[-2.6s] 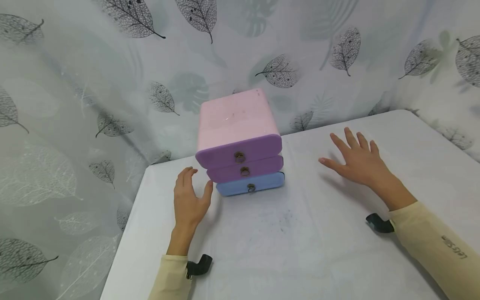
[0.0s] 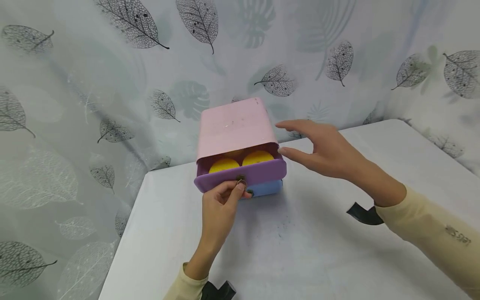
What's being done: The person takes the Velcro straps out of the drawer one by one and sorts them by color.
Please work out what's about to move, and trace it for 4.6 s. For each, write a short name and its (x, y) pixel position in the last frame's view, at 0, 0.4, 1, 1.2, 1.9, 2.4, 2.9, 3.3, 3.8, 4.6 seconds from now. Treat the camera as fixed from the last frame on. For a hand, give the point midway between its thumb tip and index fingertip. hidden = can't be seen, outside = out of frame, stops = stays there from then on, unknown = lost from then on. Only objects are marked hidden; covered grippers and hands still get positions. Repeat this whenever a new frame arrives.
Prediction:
purple plastic drawer: (241, 172) (242, 176) (244, 181) (245, 182) (244, 185) (244, 184) (245, 185) (244, 185) (245, 184) (244, 181)
yellow Velcro strap roll: (257, 159) (257, 159) (257, 159) (264, 171) (258, 172) (259, 172) (262, 168) (265, 164) (276, 154) (310, 141)
left hand: (247, 186) (248, 192) (253, 201) (253, 202) (251, 206) (251, 205) (252, 206) (252, 206) (252, 205) (249, 203)
right hand: (283, 141) (265, 149) (258, 167) (257, 175) (255, 178) (256, 179) (260, 174) (265, 169) (274, 160) (306, 146)

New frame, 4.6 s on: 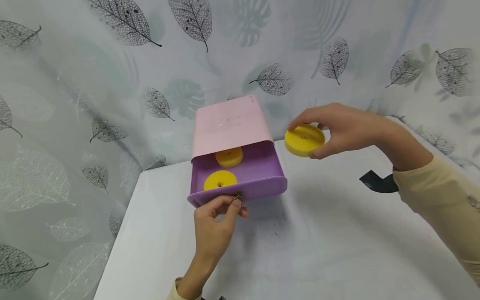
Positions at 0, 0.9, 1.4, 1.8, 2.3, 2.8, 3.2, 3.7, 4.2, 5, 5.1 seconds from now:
yellow Velcro strap roll: (305, 140) (302, 154) (299, 162) (299, 167) (300, 171) (302, 172) (301, 179) stops
right hand: (301, 145) (303, 158) (301, 165) (300, 169) (300, 174) (299, 168) (285, 142) (261, 153) (241, 164) (229, 169) (229, 168)

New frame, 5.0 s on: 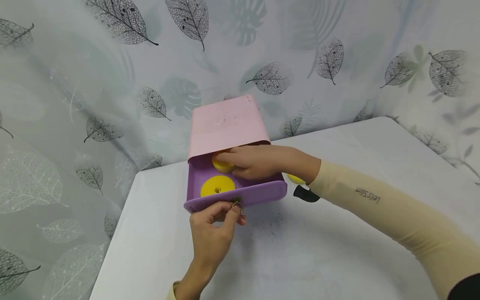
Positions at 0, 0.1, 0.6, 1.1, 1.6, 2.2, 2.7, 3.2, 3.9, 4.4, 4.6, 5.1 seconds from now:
yellow Velcro strap roll: (223, 163) (223, 162) (236, 170) (242, 173) (242, 168) (247, 153) (260, 145) (277, 141) (294, 137) (301, 138) (303, 140) (309, 144)
right hand: (226, 168) (226, 167) (235, 177) (241, 180) (241, 173) (245, 159) (259, 152) (275, 146) (292, 141) (300, 142) (301, 144) (308, 148)

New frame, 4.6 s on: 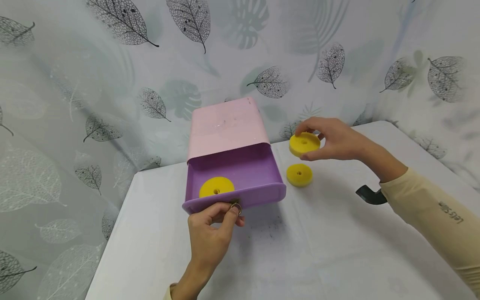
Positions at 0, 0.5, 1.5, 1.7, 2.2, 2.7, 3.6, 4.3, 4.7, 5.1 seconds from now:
yellow Velcro strap roll: (305, 144) (311, 148) (320, 161) (320, 162) (320, 168) (319, 170) (320, 174) stops
right hand: (302, 147) (308, 152) (319, 161) (320, 165) (320, 170) (318, 171) (306, 151) (245, 160) (233, 168) (229, 186)

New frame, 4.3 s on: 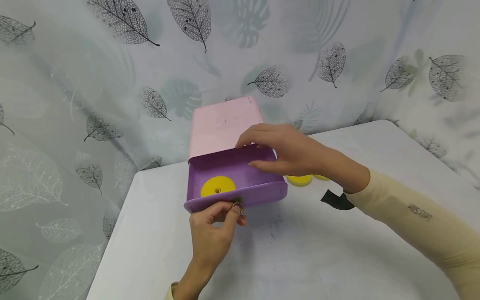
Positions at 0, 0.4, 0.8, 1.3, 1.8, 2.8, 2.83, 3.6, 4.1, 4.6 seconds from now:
yellow Velcro strap roll: (217, 187) (217, 187) (217, 187) (216, 188) (219, 185) (221, 176) (221, 176) (220, 166) (235, 155) (250, 144)
right hand: (246, 159) (234, 167) (230, 185) (214, 193) (219, 192) (223, 181) (223, 181) (221, 175) (234, 163) (249, 152)

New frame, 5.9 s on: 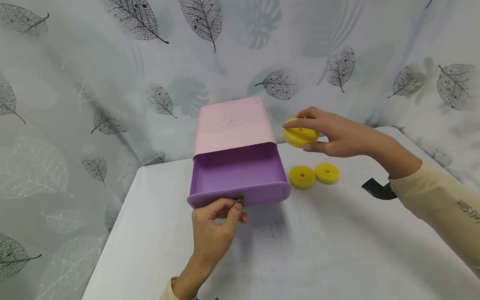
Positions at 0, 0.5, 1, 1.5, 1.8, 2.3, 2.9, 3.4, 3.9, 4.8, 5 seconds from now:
purple plastic drawer: (239, 182) (241, 183) (240, 184) (240, 183) (240, 184) (239, 183) (240, 184) (240, 184) (240, 179) (237, 167) (236, 164)
yellow Velcro strap roll: (301, 133) (318, 134) (330, 140) (337, 144) (340, 147) (345, 153) (349, 161) (350, 168) (350, 168) (351, 175) hidden
left hand: (244, 208) (246, 209) (246, 211) (245, 211) (244, 210) (244, 211) (245, 212) (245, 210) (244, 204) (241, 179) (241, 174)
right hand: (297, 139) (314, 140) (327, 144) (335, 146) (338, 149) (345, 156) (351, 164) (353, 170) (353, 169) (318, 146) (308, 148)

